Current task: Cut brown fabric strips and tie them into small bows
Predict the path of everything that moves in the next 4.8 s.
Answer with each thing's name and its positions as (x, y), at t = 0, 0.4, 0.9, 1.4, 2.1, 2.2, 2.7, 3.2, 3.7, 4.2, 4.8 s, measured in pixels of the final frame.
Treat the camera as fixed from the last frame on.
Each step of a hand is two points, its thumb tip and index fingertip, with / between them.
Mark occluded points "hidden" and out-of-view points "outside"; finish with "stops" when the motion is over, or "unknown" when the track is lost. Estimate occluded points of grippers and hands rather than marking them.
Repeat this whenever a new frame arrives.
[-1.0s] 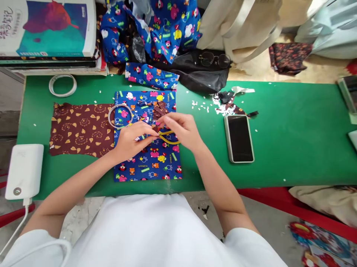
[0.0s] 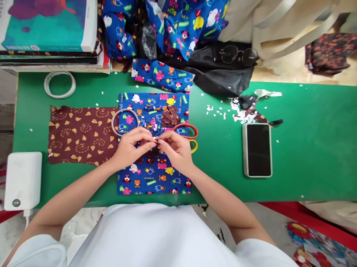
scissors with red and yellow handles: (180, 138) (180, 138) (180, 138) (180, 138) (180, 138) (180, 138) (180, 138) (180, 138) (169, 139) (169, 143) (173, 134)
thin white tape roll: (125, 122) (125, 122) (125, 122) (125, 122) (125, 122) (125, 122) (125, 122) (126, 120) (134, 110) (132, 113) (137, 113)
small brown fabric strip: (156, 139) (155, 141) (155, 141) (154, 142) (157, 145) (159, 153) (154, 157) stops
left hand: (155, 144)/(155, 144) (154, 141)/(151, 144) (154, 141)/(151, 145) (153, 141)/(150, 145) (154, 146)/(154, 147) (148, 142)/(150, 141) (135, 134)/(134, 131) (135, 129)/(134, 127) (136, 128)/(137, 118) (139, 130)/(136, 121) (141, 134)/(141, 130)
right hand: (158, 140)/(158, 143) (159, 142)/(157, 144) (158, 143)/(155, 145) (158, 144)/(154, 146) (161, 145)/(159, 152) (162, 152)/(161, 159) (155, 160)/(159, 161) (159, 155)/(161, 160) (180, 144)/(176, 137) (186, 141)/(176, 140) (167, 140)/(178, 132)

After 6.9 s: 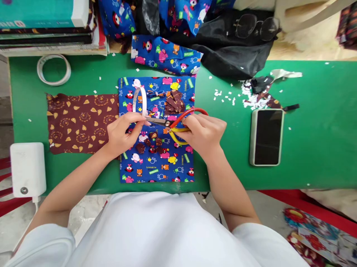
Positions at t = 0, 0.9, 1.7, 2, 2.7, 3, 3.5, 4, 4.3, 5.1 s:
thin white tape roll: (139, 103) (129, 97) (130, 102) stops
small brown fabric strip: hidden hidden (175, 103) (174, 104) (164, 115) (151, 119) (153, 134) (162, 131) (160, 132) (159, 134)
left hand: (142, 124)/(146, 120) (139, 115)/(139, 112) (144, 121)/(147, 121) (147, 125)/(150, 125) (153, 127)/(150, 115) (152, 125)/(145, 114) (156, 137)/(157, 122) (157, 136)/(159, 133) (156, 135)/(158, 134) (156, 133)/(158, 131)
right hand: (169, 125)/(187, 129) (178, 130)/(180, 128) (182, 109)/(178, 104) (179, 111)/(172, 103) (168, 132)/(159, 116) (158, 139)/(147, 129) (159, 137)/(155, 135) (167, 128)/(166, 131) (162, 131)/(160, 131) (161, 132)/(159, 134)

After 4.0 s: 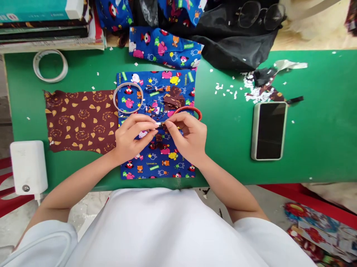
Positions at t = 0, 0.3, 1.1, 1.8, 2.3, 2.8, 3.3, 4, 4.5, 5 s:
small brown fabric strip: (162, 126) (160, 128) (158, 129) (158, 129) (158, 131) (159, 132) (160, 136) stops
left hand: (156, 132)/(159, 129) (156, 130)/(158, 129) (156, 129)/(158, 126) (156, 129)/(157, 126) (156, 131)/(156, 133) (157, 132)/(157, 137) (158, 135)/(158, 140) (158, 137)/(160, 143) (157, 136)/(156, 141) (157, 134)/(156, 141)
right hand: (167, 123)/(165, 126) (162, 127)/(160, 126) (161, 128)/(158, 129) (161, 128)/(158, 131) (161, 130)/(159, 133) (161, 133)/(158, 135) (156, 138)/(162, 143) (161, 138)/(163, 145) (162, 134)/(162, 141) (162, 133)/(161, 140)

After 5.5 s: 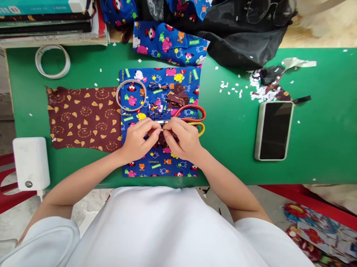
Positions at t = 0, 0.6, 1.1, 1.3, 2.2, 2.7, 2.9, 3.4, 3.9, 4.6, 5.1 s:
right hand: (165, 131)/(164, 136) (166, 131)/(166, 138) (165, 133)/(165, 139) (166, 134)/(166, 140) (166, 133)/(167, 140) (167, 132)/(168, 139) (171, 127)/(171, 134) (168, 129)/(167, 129) (168, 130)/(168, 135) (228, 89)/(232, 89) (203, 96)/(198, 103)

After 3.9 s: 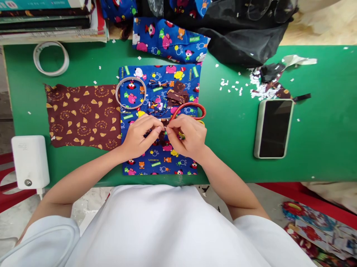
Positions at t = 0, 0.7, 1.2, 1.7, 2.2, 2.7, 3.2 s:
right hand: (168, 128)/(168, 133) (228, 87)/(232, 87) (203, 94)/(198, 100) (165, 122)/(164, 126) (166, 124)/(163, 126) (163, 125)/(161, 128) (163, 126)/(160, 128)

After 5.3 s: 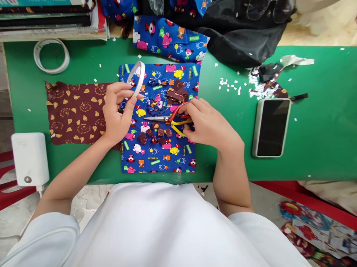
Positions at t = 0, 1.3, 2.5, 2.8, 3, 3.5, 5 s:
scissors with red and yellow handles: (172, 119) (176, 112) (176, 116) (178, 114) (174, 122) stops
thin white tape roll: (135, 82) (145, 90) (146, 94) (132, 86) (124, 86) (128, 95) (128, 95)
small brown fabric strip: (176, 96) (176, 96) (176, 96) (176, 96) (176, 96) (175, 95) (158, 116)
left hand: (137, 100)/(133, 90) (146, 113)/(149, 105) (145, 112)/(147, 110) (137, 109)/(143, 105) (137, 107)/(139, 100) (149, 114)/(151, 114) (157, 117)/(156, 116)
right hand: (187, 125)/(179, 116) (170, 117)/(180, 110) (175, 115)/(187, 120) (179, 117)/(186, 118) (179, 124)/(184, 121) (182, 106)/(179, 105) (162, 119)/(163, 123)

